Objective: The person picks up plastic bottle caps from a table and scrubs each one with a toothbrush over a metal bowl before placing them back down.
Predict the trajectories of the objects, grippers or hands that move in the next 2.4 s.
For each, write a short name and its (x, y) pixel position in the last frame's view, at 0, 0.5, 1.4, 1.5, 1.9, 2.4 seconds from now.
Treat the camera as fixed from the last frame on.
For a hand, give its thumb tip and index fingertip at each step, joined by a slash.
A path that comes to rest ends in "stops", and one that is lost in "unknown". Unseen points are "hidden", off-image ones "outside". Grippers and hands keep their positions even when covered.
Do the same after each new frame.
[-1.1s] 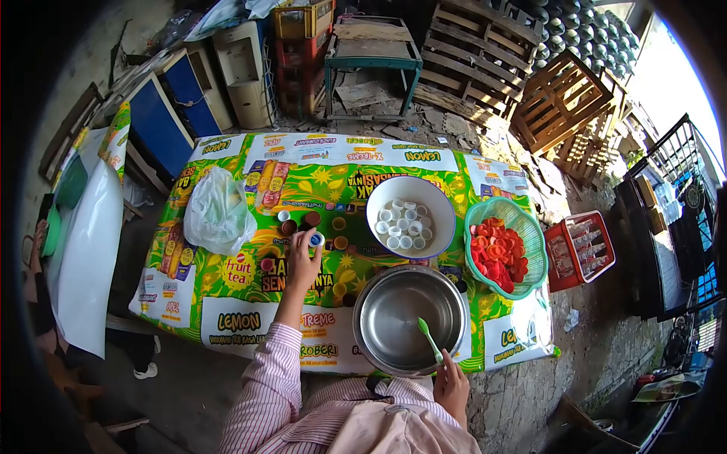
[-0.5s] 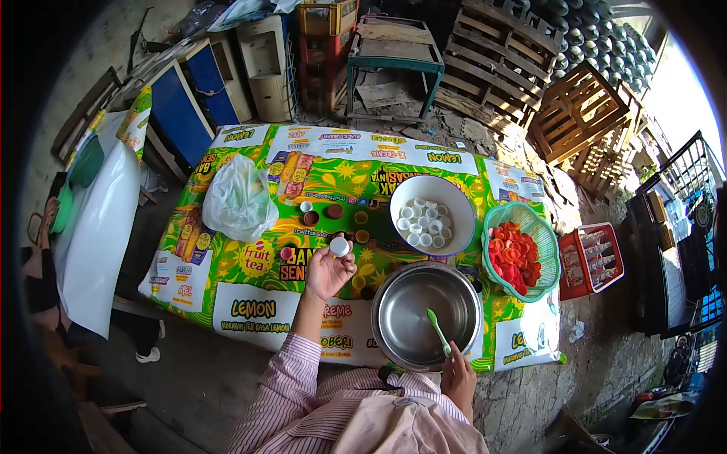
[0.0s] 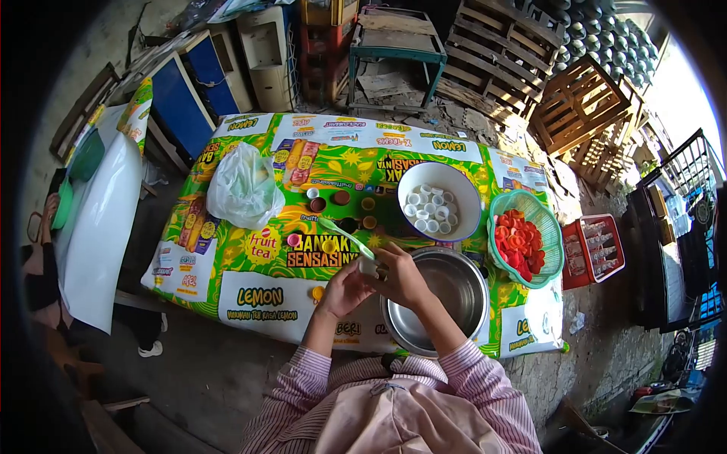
green and white toothbrush: (350, 238) (364, 230) (364, 246) (363, 246) (360, 249) (359, 238)
left hand: (350, 263)/(367, 258) (357, 265)/(355, 259) (367, 278)/(367, 269) (365, 278)/(367, 270) (363, 279)/(367, 267) (353, 271)/(363, 258)
right hand: (366, 279)/(370, 253) (368, 272)/(362, 258) (384, 289)/(378, 273) (382, 289)/(379, 273) (384, 292)/(376, 267) (380, 283)/(371, 262)

